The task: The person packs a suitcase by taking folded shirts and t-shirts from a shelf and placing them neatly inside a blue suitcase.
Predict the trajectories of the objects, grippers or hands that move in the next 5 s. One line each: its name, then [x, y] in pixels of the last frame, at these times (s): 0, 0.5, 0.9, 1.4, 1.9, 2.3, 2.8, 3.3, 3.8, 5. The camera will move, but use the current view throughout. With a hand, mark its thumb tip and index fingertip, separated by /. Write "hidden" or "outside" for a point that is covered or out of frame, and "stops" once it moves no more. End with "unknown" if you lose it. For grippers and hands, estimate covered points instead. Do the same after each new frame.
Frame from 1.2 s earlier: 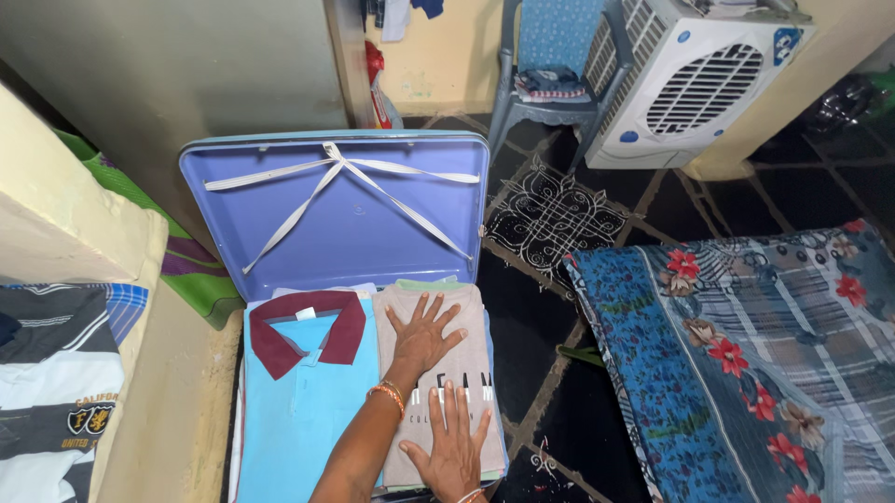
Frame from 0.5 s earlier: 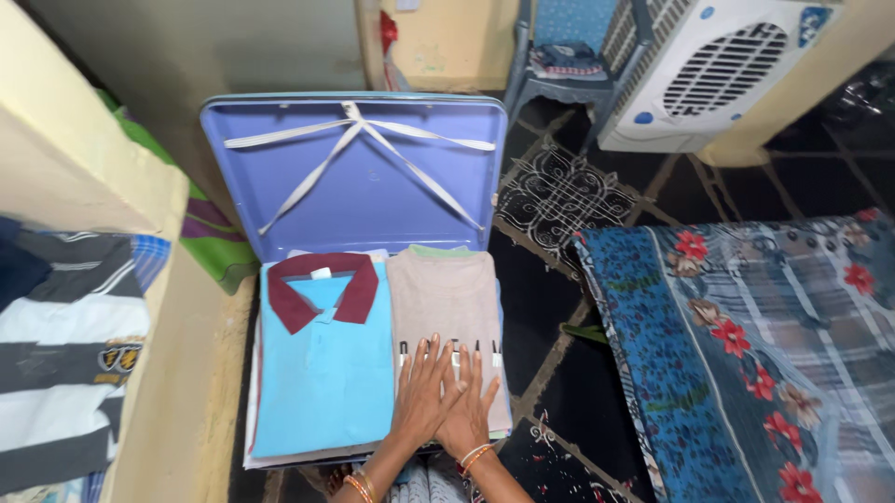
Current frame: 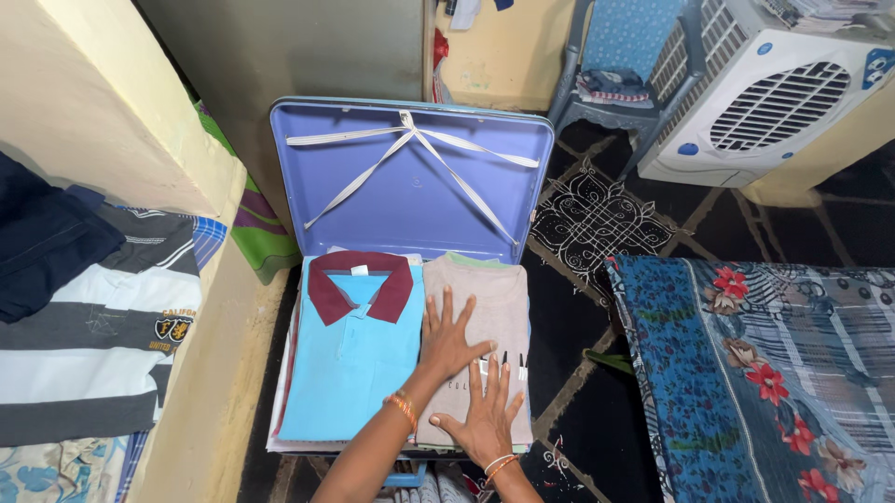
left hand: [495, 347]/[471, 295] [493, 327]/[465, 272] [483, 336]/[466, 302] [447, 405]/[437, 369] [422, 439]/[419, 415] [431, 428]/[427, 419] [425, 420]/[423, 421] [440, 422]/[427, 435] [475, 406]/[451, 358] [498, 411]/[463, 347]
right hand: [428, 420]/[477, 361] [432, 420]/[478, 357] [433, 422]/[479, 359] [446, 434]/[483, 360] [544, 434]/[536, 432] [531, 430]/[526, 434] [519, 444]/[527, 432] [532, 434]/[534, 426] [521, 355]/[530, 331] [459, 284]/[472, 293]

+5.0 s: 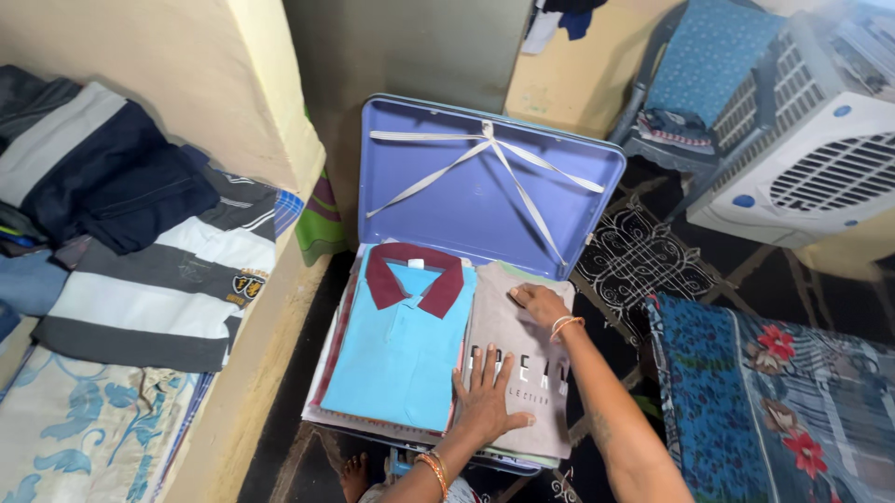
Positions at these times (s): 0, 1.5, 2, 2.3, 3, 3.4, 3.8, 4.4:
left hand: [534, 423]/[507, 354] [534, 420]/[507, 351] [535, 420]/[506, 351] [536, 417]/[508, 351] [536, 418]/[507, 350] [534, 420]/[507, 351] [525, 414]/[502, 356] [408, 431]/[414, 418]
right hand: [509, 293]/[519, 304] [502, 265]/[508, 294] [505, 282]/[514, 295] [515, 300]/[524, 300] [499, 312]/[508, 285] [539, 313]/[566, 298] [503, 334]/[521, 307] [491, 356]/[508, 326]

